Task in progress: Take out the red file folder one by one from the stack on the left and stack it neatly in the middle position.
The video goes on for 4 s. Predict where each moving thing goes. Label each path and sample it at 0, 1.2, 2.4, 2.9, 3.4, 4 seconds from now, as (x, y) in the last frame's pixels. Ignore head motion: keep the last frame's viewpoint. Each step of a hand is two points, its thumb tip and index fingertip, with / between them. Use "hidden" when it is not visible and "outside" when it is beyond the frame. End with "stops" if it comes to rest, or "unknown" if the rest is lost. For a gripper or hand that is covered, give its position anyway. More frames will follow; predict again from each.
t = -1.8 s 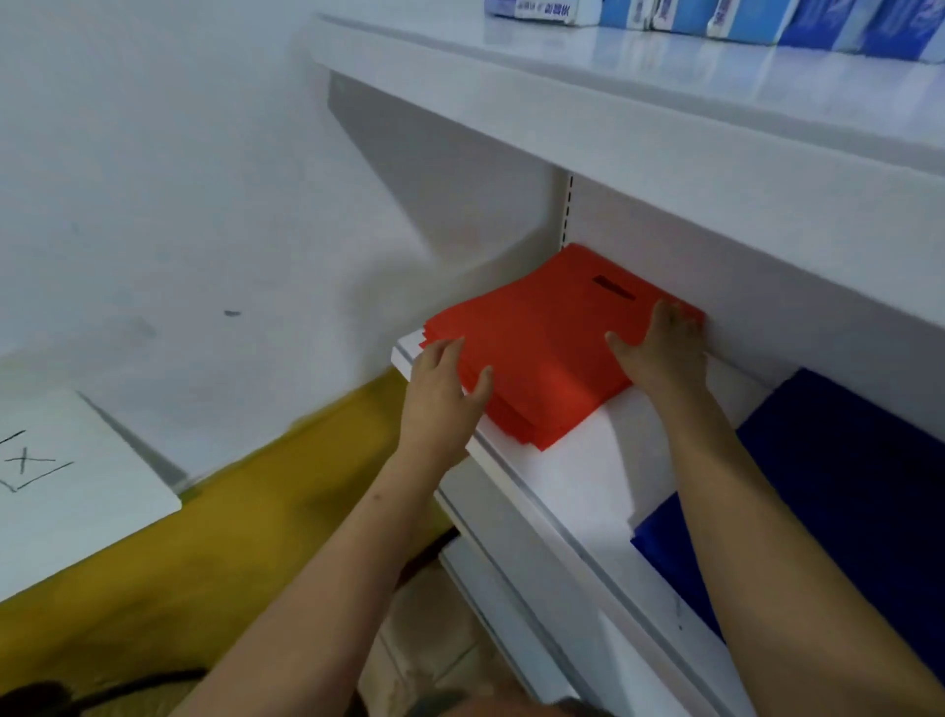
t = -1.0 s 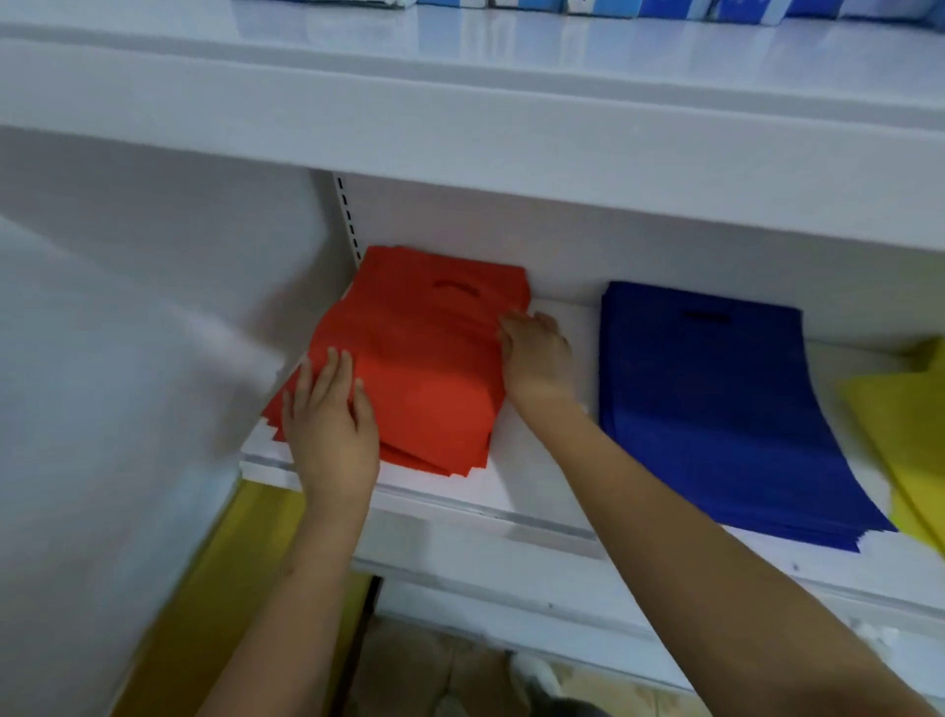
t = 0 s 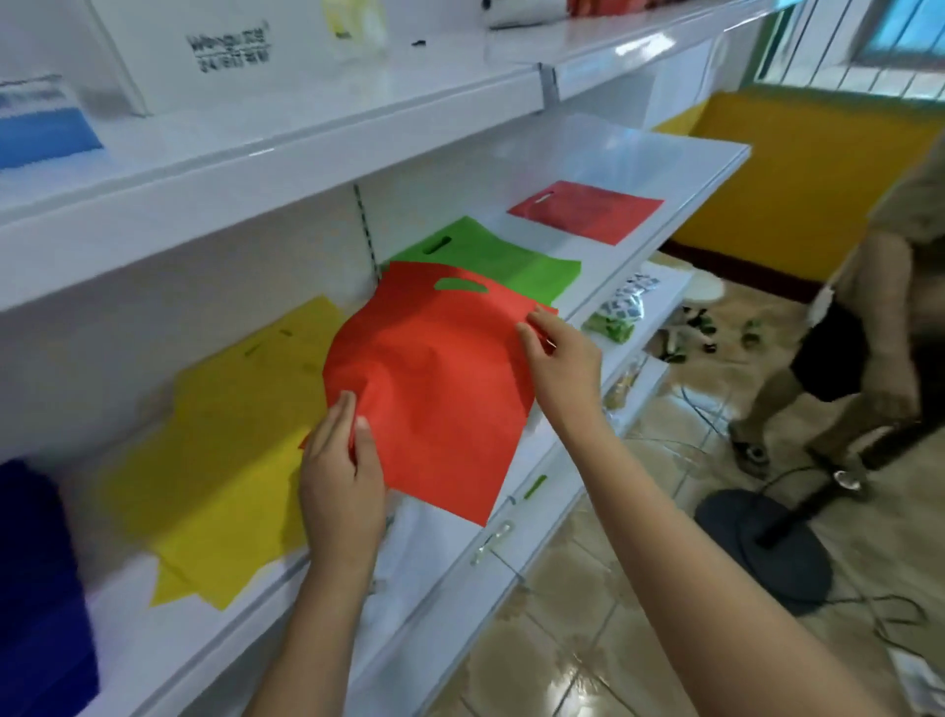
red flat bag with cut-out handle: (433, 384) (605, 213) (599, 212) (588, 204) stops
left hand: (359, 419)/(351, 391) (589, 207)/(571, 211) (616, 218)/(583, 216) (563, 231)/(532, 220) (400, 443)/(342, 449) outside
right hand: (522, 326)/(525, 314) (637, 186)/(627, 176) (584, 192)/(583, 180) (506, 191)/(491, 185) (304, 359)/(278, 343) outside

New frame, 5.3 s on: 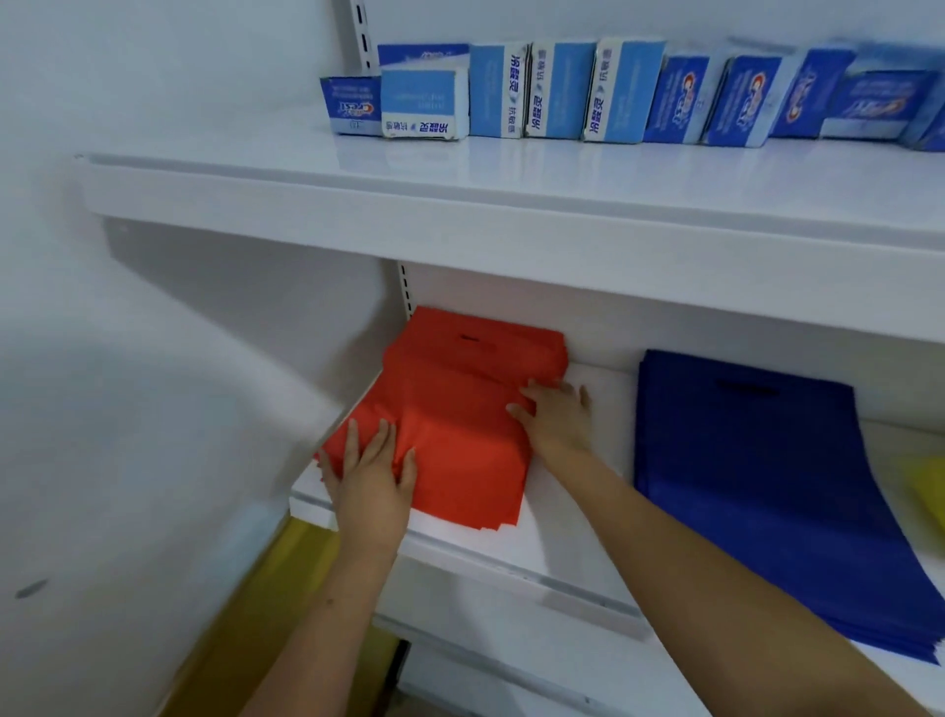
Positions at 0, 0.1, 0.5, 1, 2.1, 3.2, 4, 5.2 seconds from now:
red flat bag with cut-out handle: (450, 421) (454, 425) (559, 404) outside hidden outside outside hidden
left hand: (410, 449)/(390, 427) (411, 450)/(399, 431) (500, 421)/(503, 395) outside outside unknown
right hand: (510, 400)/(521, 382) (519, 396)/(521, 389) (651, 376)/(635, 377) outside unknown

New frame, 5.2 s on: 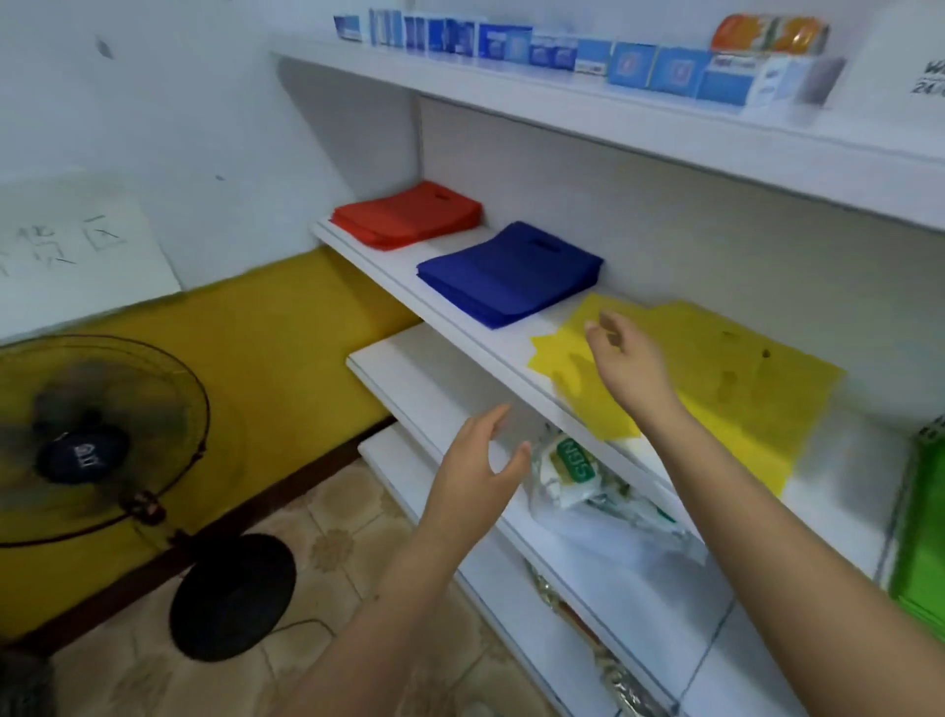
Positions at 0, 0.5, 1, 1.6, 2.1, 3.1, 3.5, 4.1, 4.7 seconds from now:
red flat bag with cut-out handle: (408, 210) (408, 210) (408, 210) (408, 210) (401, 214) (368, 214) (373, 216) (395, 232) (576, 370)
left hand: (524, 440)/(507, 402) (400, 317)/(391, 303) (336, 236)/(334, 229) (357, 211)/(342, 196) (359, 215)/(358, 208) (317, 224)/(324, 224) (318, 213)/(322, 219) (332, 234)/(330, 233) (481, 338)/(482, 334)
right hand: (589, 324)/(598, 313) (447, 226)/(458, 217) (394, 195)/(411, 191) (420, 219)/(453, 205) (425, 218)/(442, 218) (420, 198)/(420, 207) (417, 210)/(420, 205) (446, 224)/(444, 223) (664, 436)/(654, 427)

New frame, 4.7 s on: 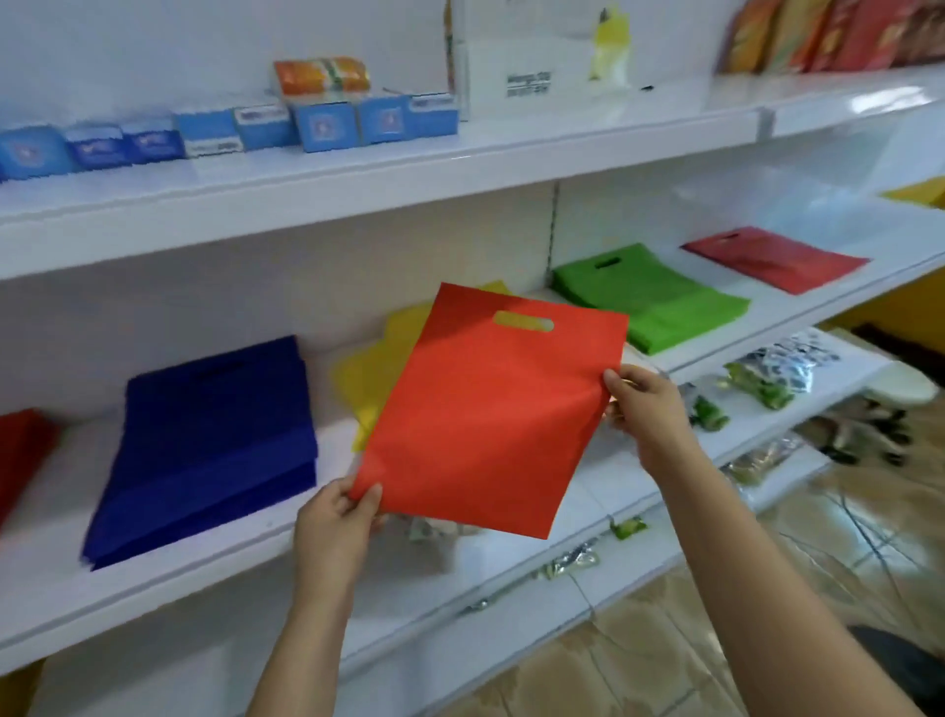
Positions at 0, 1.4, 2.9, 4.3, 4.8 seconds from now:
red flat bag with cut-out handle: (495, 407) (831, 260) (786, 258) hidden hidden
left hand: (377, 485)/(378, 481) (757, 285)/(765, 286) (783, 268)/(750, 262) (407, 523)/(346, 541) (34, 625)/outside
right hand: (605, 375)/(600, 375) (900, 248)/(890, 246) (797, 254)/(788, 242) (311, 386)/(298, 361) outside

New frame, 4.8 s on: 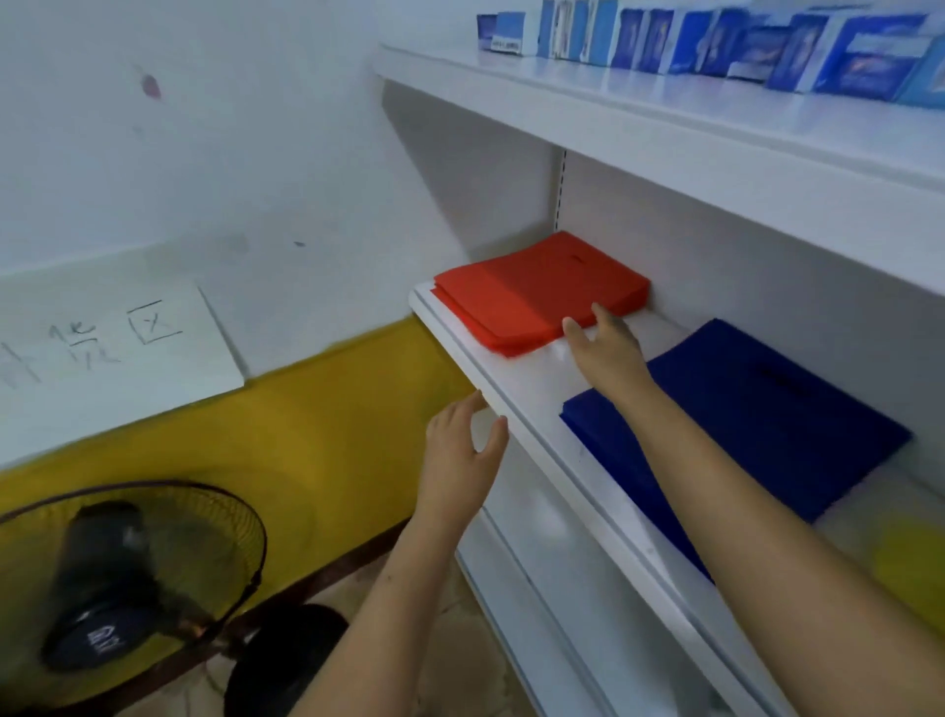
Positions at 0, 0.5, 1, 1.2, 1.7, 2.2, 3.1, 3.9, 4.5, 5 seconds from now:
red flat bag with cut-out handle: (539, 287) (539, 287) (527, 289) (526, 294) (549, 284) (862, 556) hidden hidden hidden hidden
left hand: (502, 417)/(482, 390) (467, 278)/(448, 260) (476, 290)/(466, 272) (476, 293)/(479, 283) (489, 273)/(499, 255) (744, 472)/(776, 447) unknown
right hand: (566, 317)/(596, 302) (565, 287)/(621, 266) (576, 300)/(607, 291) (580, 303)/(594, 296) (631, 301)/(614, 310) outside unknown

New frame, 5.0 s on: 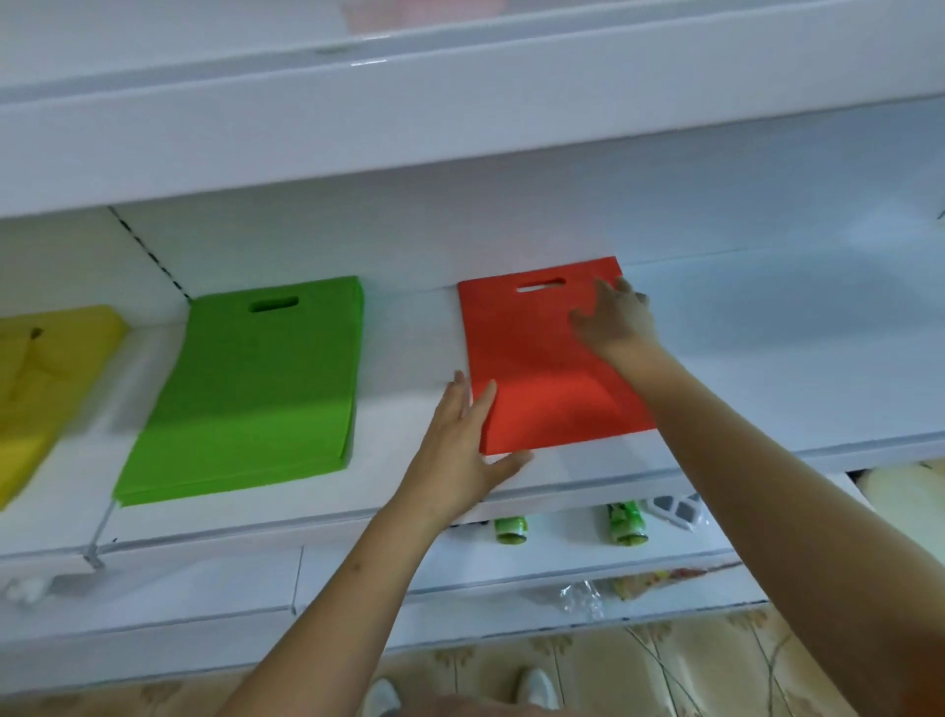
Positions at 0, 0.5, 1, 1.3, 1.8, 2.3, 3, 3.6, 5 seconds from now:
red flat bag with cut-out handle: outside outside outside outside outside outside outside outside (505, 377)
left hand: (530, 447)/(490, 374) (118, 446)/(99, 409) outside outside outside outside outside outside (411, 386)/(412, 396)
right hand: (574, 310)/(597, 285) (181, 328)/(208, 287) outside outside outside outside outside outside (613, 383)/(623, 349)

